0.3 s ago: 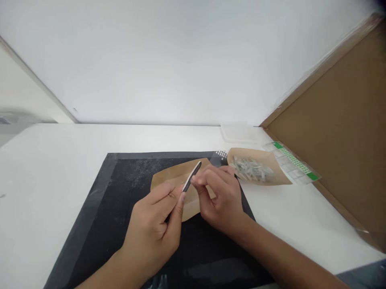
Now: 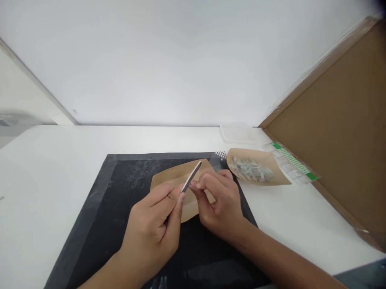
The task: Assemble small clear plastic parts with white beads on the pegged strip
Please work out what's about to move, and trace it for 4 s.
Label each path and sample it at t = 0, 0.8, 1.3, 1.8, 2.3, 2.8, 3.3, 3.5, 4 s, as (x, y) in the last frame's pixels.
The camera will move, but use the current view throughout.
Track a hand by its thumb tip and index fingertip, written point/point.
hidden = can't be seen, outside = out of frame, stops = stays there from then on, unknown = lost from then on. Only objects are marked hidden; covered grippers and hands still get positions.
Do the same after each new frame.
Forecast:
black and white nail file: (186, 186) (187, 185) (185, 187) (187, 188) (186, 185) (182, 185) (178, 181) (180, 182) (181, 181)
small clear plastic nail tip: (191, 185) (196, 176) (191, 184) (192, 184) (192, 183) (195, 182) (193, 186) (191, 188) (191, 191)
left hand: (183, 199)/(197, 187) (184, 198)/(196, 189) (183, 198)/(196, 189) (182, 203)/(196, 191) (181, 197)/(196, 188) (180, 191)/(194, 185) (177, 192)/(190, 178) (181, 193)/(193, 184) (187, 194)/(194, 190)
right hand: (198, 179)/(206, 194) (197, 180)/(205, 192) (197, 182)/(206, 194) (199, 179)/(207, 192) (196, 179)/(203, 192) (194, 183)/(200, 184) (191, 196)/(196, 190) (191, 196)/(196, 192) (196, 194)/(199, 204)

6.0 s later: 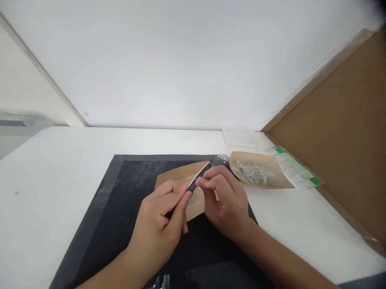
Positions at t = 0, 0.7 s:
left hand: (190, 195)/(200, 203) (187, 194)/(191, 220)

